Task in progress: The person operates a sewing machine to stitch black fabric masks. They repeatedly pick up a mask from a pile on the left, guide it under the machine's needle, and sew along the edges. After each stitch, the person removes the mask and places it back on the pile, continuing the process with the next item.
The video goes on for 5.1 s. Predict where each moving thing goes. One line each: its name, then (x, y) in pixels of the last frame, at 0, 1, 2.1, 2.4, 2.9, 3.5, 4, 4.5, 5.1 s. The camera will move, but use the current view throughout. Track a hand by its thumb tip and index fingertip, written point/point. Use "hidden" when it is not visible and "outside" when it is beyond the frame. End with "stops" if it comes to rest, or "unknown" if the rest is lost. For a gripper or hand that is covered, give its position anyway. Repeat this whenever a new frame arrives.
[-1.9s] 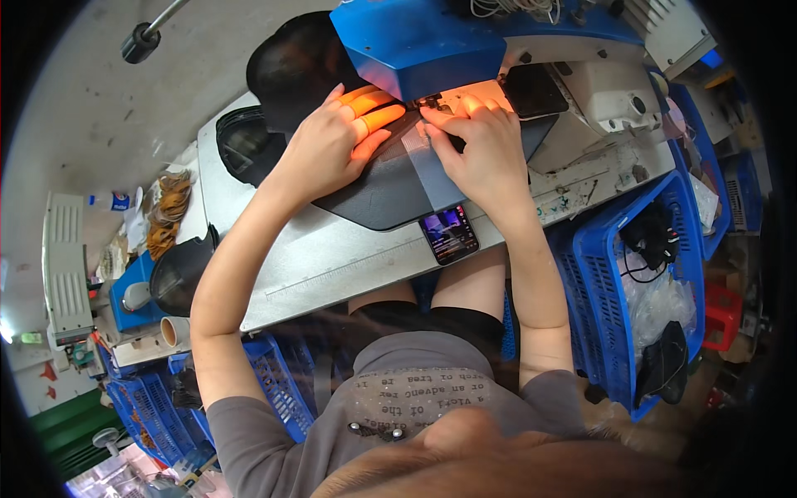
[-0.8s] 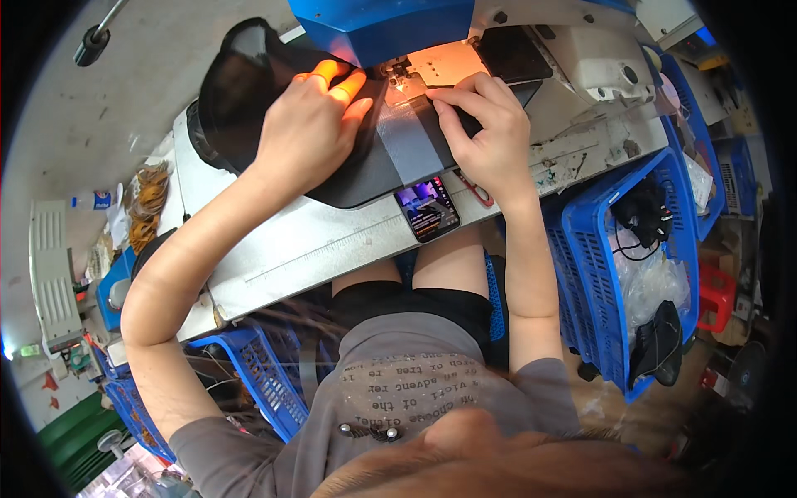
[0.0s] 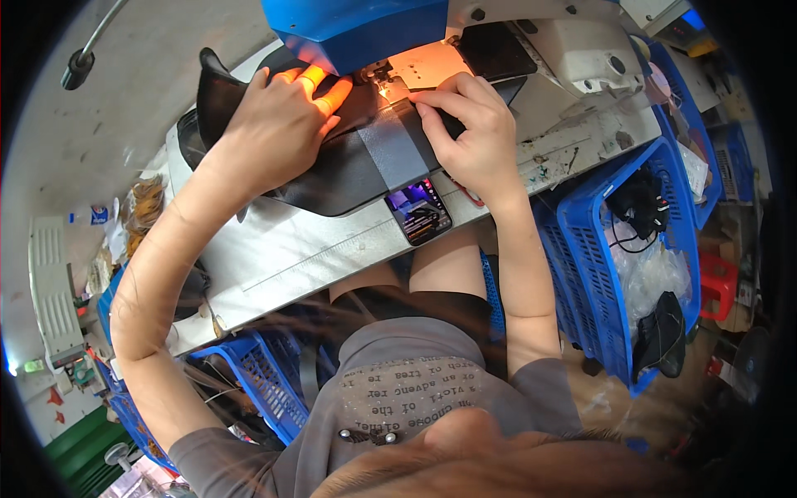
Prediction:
black fabric mask: (243, 106) (241, 161) (144, 240) (152, 293) stops
black fabric mask: (191, 139) (191, 139) (191, 139) (191, 139) (195, 160) (141, 172) (210, 132) (221, 87) (223, 85)
left hand: (325, 118)/(337, 84) (341, 99)/(316, 75) (198, 252)/(181, 229) (220, 279)/(179, 248) (260, 167)/(254, 158) (228, 136)/(223, 128) (350, 154)/(355, 121) (350, 125)/(353, 99) (334, 121)/(343, 92)

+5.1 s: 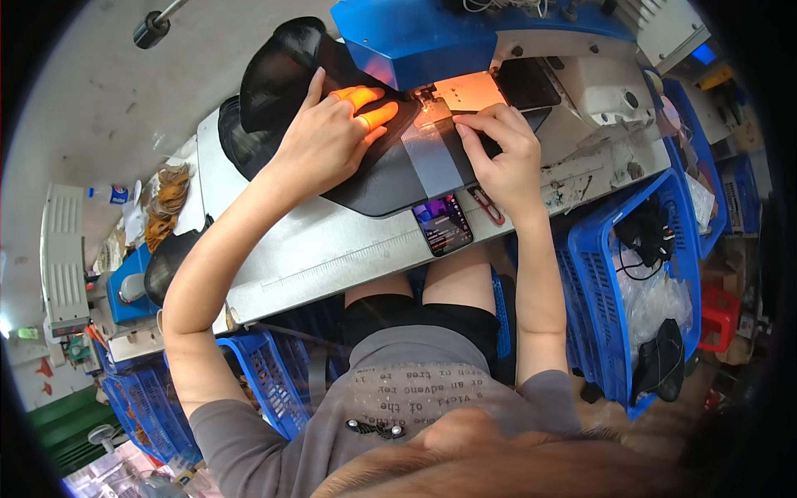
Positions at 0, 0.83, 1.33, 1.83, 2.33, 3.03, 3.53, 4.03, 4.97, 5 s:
black fabric mask: (293, 81) (313, 128) (289, 105) (300, 151) (318, 178) (165, 266) (181, 270) stops
black fabric mask: (245, 144) (245, 144) (245, 144) (245, 144) (245, 144) (245, 144) (242, 155) (258, 158) (292, 93) (290, 91)
left hand: (375, 132)/(386, 107) (380, 139)/(390, 113) (369, 120)/(370, 91) (402, 125)/(377, 101) (387, 202)/(371, 154) (203, 258)/(182, 240) (301, 193)/(289, 173) (370, 147)/(348, 154) (389, 145)/(394, 114) (388, 143)/(394, 113)

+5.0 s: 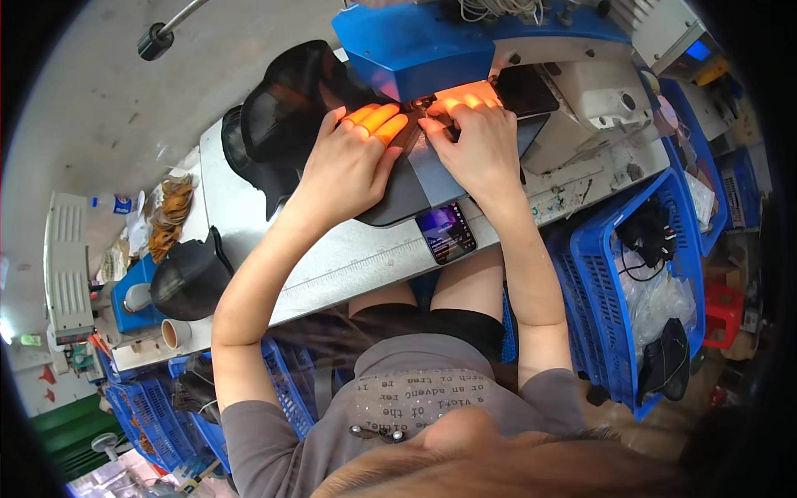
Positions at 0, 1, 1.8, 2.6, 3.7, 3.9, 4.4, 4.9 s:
black fabric mask: (296, 103) (296, 127) (309, 126) (308, 153) (282, 199) (223, 202) (150, 234) (193, 280)
left hand: (391, 152)/(396, 123) (383, 135)/(383, 111) (383, 138)/(383, 118) (398, 126)/(376, 106) (315, 227)/(319, 188) (217, 200)/(220, 187) (171, 238)/(157, 225) (285, 268)/(268, 248)
right hand: (426, 123)/(439, 113) (457, 132)/(461, 130) (456, 133)/(460, 130) (455, 131)/(459, 129) (458, 129)/(463, 127) (464, 127)/(469, 124) (477, 137)/(477, 131) (470, 248)/(472, 226)

